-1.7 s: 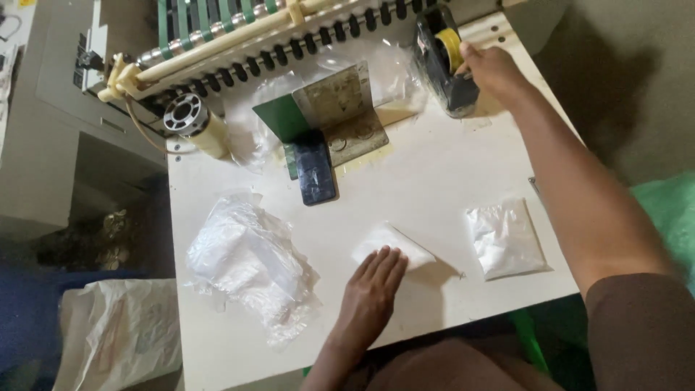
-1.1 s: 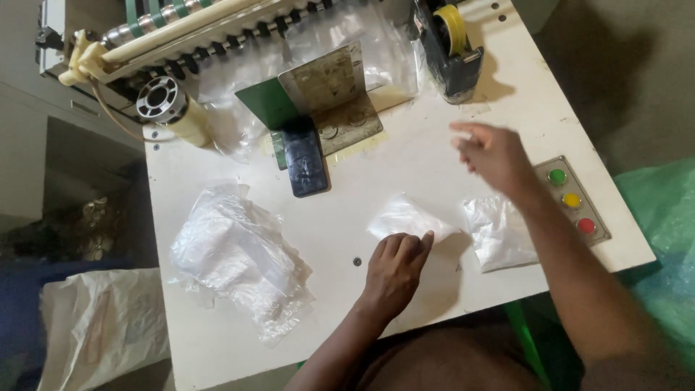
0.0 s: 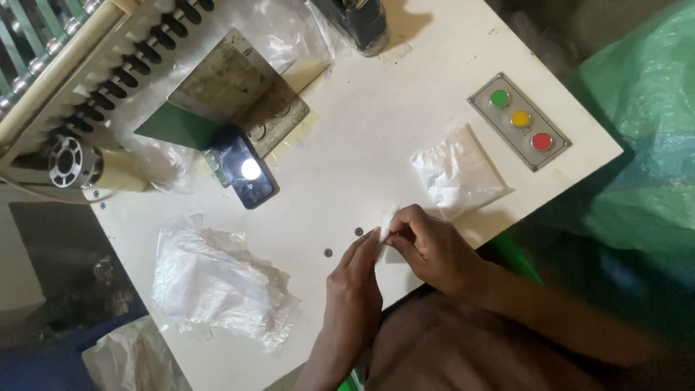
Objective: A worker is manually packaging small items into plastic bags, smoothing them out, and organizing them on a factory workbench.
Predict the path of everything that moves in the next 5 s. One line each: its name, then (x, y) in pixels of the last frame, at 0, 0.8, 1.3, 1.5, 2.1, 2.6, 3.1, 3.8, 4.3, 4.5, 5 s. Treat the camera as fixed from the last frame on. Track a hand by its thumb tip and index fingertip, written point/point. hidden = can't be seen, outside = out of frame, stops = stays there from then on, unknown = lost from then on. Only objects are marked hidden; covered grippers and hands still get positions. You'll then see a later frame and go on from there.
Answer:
folded white packet of plastic bags: (388, 234) (441, 219) (629, 115) hidden hidden hidden hidden hidden hidden hidden hidden
folded white packet of plastic bags: (459, 174) (453, 202) (629, 105) hidden hidden hidden hidden hidden hidden hidden hidden
left hand: (363, 256)/(378, 232) (415, 209)/(388, 192) (387, 199)/(390, 174) (384, 211)/(394, 200) (177, 220)/(180, 203) (158, 166)/(177, 162) (135, 162)/(158, 162) (128, 178)/(163, 160) (127, 190)/(159, 169) (128, 189)/(154, 170) (98, 179)/(141, 161)
right hand: (390, 240)/(396, 231) (445, 234)/(439, 193) (651, 153)/(649, 129) outside (628, 7)/outside (298, 17)/(312, 47) outside/(297, 28) (321, 16)/(303, 39) (320, 19)/(302, 41) (317, 21)/(300, 42) (282, 9)/(288, 47)

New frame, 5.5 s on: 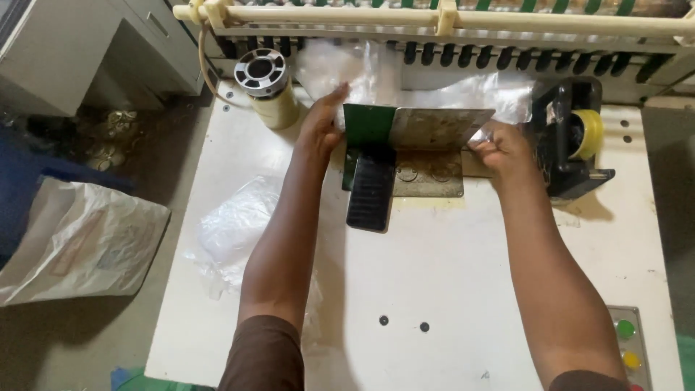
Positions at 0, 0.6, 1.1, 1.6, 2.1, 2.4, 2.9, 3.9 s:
stack of clear plastic bags: (345, 78) (311, 200) (334, 323) (428, 298) (454, 304) outside outside (452, 367)
stack of clear plastic bags: (489, 100) (503, 250) (518, 264) stops
left hand: (347, 82)/(346, 86) (311, 215)/(306, 193) (356, 356)/(357, 338) (420, 305)/(400, 257) (437, 360)/(420, 329) outside outside (374, 375)/(384, 316)
right hand: (479, 128)/(483, 125) (518, 329)/(511, 276) (435, 231)/(433, 205) (431, 318)/(431, 303) (451, 354)/(450, 327) outside outside (448, 381)/(438, 365)

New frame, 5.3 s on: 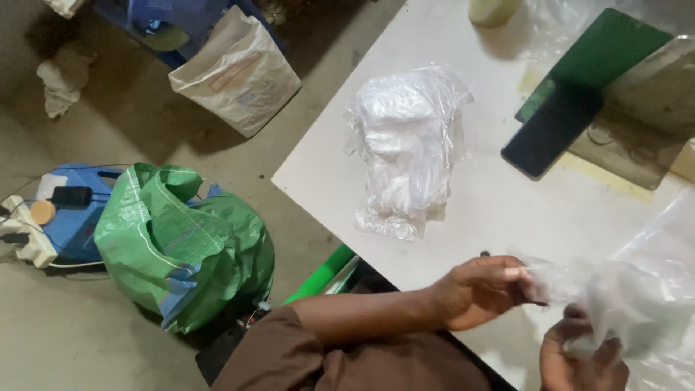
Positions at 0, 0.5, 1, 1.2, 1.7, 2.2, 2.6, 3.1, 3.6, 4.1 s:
stack of clear plastic bags: (624, 304) (600, 271) (529, 250) (543, 275) (515, 279) (497, 280) (492, 292) (467, 322) (476, 328) (521, 245)
single clear plastic wrapper bag: (576, 285) (587, 266) (529, 250) (549, 281) (527, 289) (499, 281) (495, 287) (467, 322) (476, 328) (521, 245)
left hand: (520, 275)/(538, 278) (581, 325)/(608, 284) (575, 345)/(589, 337) (545, 308)/(564, 285) (518, 289)/(533, 241) (501, 281)/(521, 246) (493, 291)/(507, 249) (482, 307)/(483, 296) (485, 293)/(495, 294) (490, 260)/(535, 272)
right hand: (569, 322)/(573, 318) (554, 307)/(592, 322) (541, 329)/(544, 319) (550, 307)/(550, 297) (592, 312)/(620, 286) (488, 294)/(525, 258) (512, 301)/(534, 276) (495, 311)/(491, 305) (520, 303)/(511, 316) outside

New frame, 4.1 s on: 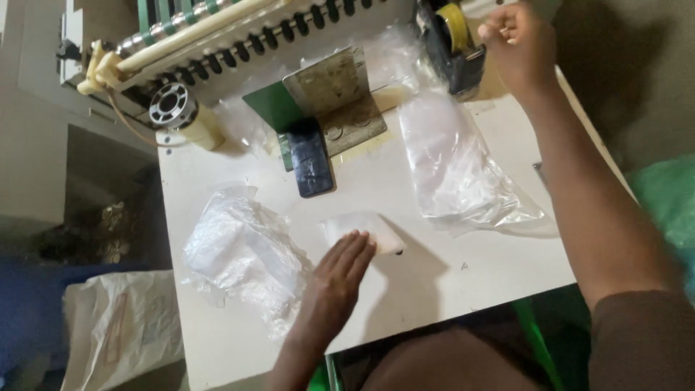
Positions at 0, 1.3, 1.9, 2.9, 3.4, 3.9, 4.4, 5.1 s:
stack of clear plastic bags: (364, 234) (424, 270) (496, 209) stops
stack of clear plastic bags: (454, 163) (454, 163) (445, 158) (410, 313) (418, 338) (394, 271) (378, 300) (376, 243)
single clear plastic wrapper bag: (364, 234) (424, 270) (496, 209) stops
left hand: (353, 266)/(374, 246) (416, 261)/(425, 251) (404, 162)/(401, 160) (385, 350)/(404, 338) (398, 346)/(391, 333) (359, 275)/(358, 247) (271, 276)/(259, 269) (293, 263)/(298, 260)
right hand: (478, 33)/(481, 30) (433, 260)/(453, 244) (443, 143)/(460, 137) (449, 318)/(437, 272) (424, 316)/(404, 328) (412, 279)/(409, 260) (379, 311)/(360, 289) (367, 266)/(362, 239)

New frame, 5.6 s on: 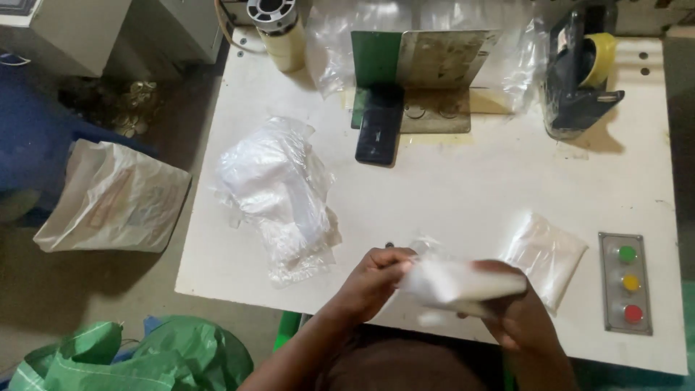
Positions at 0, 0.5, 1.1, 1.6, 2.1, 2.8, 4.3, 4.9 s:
stack of clear plastic bags: (465, 286) (425, 240) (423, 227) (425, 247) (427, 249) (417, 282) (430, 306) (427, 262)
single clear plastic wrapper bag: (434, 277) (417, 235) (423, 227) (430, 248) (435, 248) (418, 277) (430, 306) (427, 262)
left hand: (410, 272)/(420, 273) (422, 254)/(424, 226) (453, 292)/(468, 281) (427, 254)/(417, 216) (413, 255)/(419, 219) (416, 272)/(410, 254) (425, 281)/(428, 273) (408, 285)/(440, 277)
right hand: (458, 301)/(460, 269) (439, 254)/(448, 228) (431, 255)/(418, 253) (461, 234)/(462, 214) (397, 288)/(414, 237) (424, 274)/(422, 252) (437, 278)/(435, 277) (607, 69)/(582, 94)

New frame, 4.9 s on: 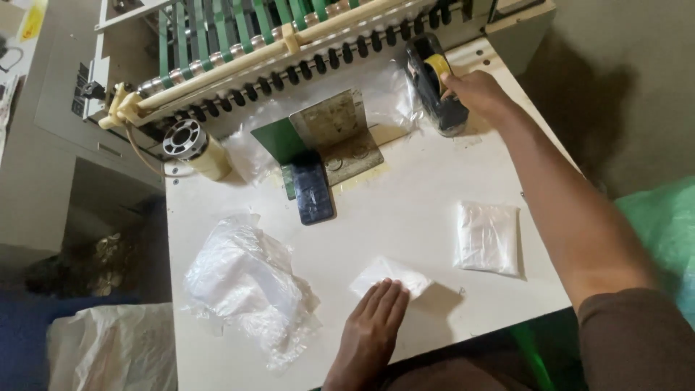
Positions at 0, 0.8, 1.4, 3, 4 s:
stack of clear plastic bags: (391, 280) (426, 246) (460, 262) hidden hidden
single clear plastic wrapper bag: (391, 280) (426, 246) (460, 262) hidden hidden
left hand: (385, 308)/(407, 289) (442, 265)/(445, 268) (441, 258)/(448, 255) (245, 193)/(241, 194) (218, 152)/(242, 142)
right hand: (448, 73)/(444, 95) (447, 255)/(452, 248) (457, 272)/(467, 245) unknown

